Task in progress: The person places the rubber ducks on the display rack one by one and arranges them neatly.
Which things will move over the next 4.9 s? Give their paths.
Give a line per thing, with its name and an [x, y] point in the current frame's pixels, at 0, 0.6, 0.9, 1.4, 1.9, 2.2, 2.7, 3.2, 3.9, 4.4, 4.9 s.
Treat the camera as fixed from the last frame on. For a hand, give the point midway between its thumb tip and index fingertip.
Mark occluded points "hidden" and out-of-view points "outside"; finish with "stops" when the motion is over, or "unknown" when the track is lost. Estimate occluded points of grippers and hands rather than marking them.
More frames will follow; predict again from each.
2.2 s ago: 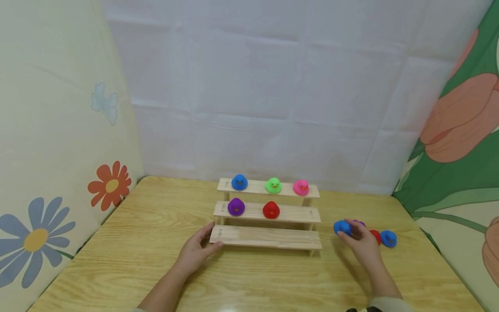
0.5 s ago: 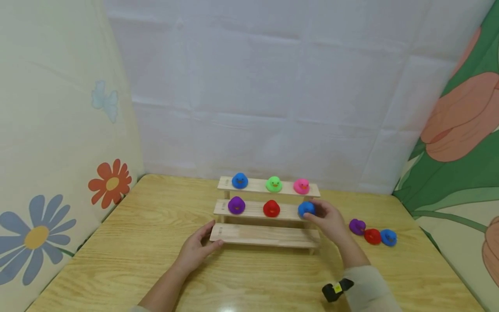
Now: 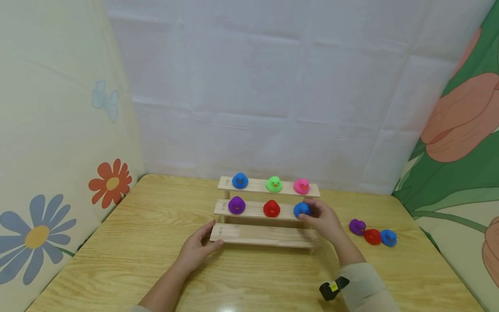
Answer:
right hand: [284, 206] [284, 207] [285, 206] [291, 208] [303, 209] [312, 210] [333, 216] [352, 218] [366, 226] [368, 228] [368, 231]

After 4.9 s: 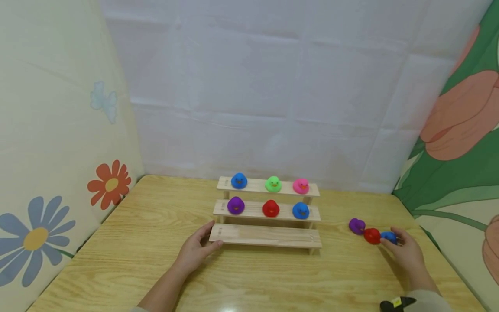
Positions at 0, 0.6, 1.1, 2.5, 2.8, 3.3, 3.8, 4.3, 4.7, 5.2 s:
blue rubber duck: [389, 237] [389, 237] [389, 238] [367, 228] [355, 226] [335, 226] [323, 228] [310, 231] [298, 232] [280, 233]
right hand: [368, 230] [371, 233] [371, 233] [349, 224] [337, 222] [317, 223] [306, 225] [293, 228] [280, 230] [263, 231]

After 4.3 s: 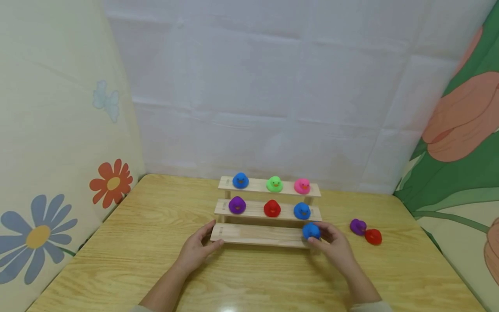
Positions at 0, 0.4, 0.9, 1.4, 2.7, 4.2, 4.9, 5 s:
blue rubber duck: [311, 231] [299, 232] [282, 233] [264, 232] [236, 231] stops
right hand: [293, 228] [281, 230] [264, 231] [247, 230] [218, 229] [216, 227] [237, 226] [241, 226]

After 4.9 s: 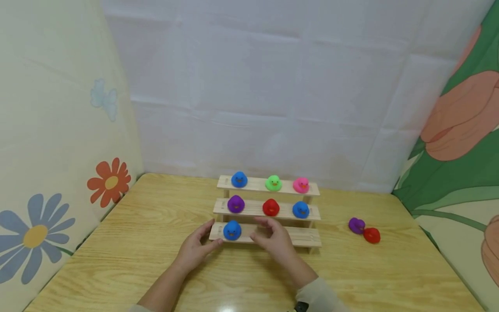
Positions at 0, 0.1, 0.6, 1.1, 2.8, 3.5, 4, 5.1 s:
right hand: [236, 225] [240, 225] [258, 225] [277, 225] [341, 223] [353, 228] stops

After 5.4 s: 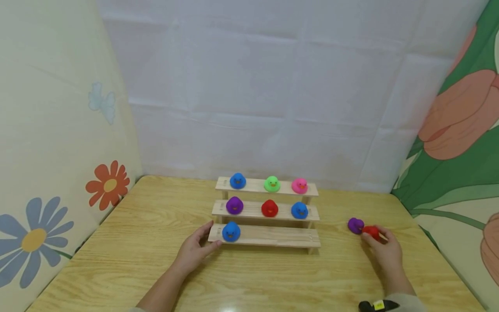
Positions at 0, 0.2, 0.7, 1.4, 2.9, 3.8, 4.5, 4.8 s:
red rubber duck: [371, 232] [369, 232] [359, 230] [334, 229] [299, 231] [274, 233] [268, 233] [267, 233]
right hand: [351, 227] [348, 227] [340, 226] [317, 226] [282, 230] [256, 230] [249, 231] [249, 231]

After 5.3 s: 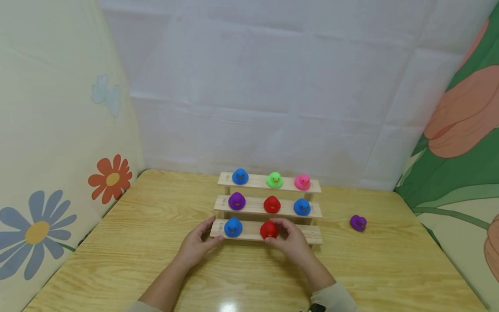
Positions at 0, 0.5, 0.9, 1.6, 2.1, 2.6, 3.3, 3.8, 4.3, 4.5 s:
right hand: [251, 227] [262, 226] [276, 224] [297, 222] [315, 219] [336, 218] [342, 219] [339, 220] stops

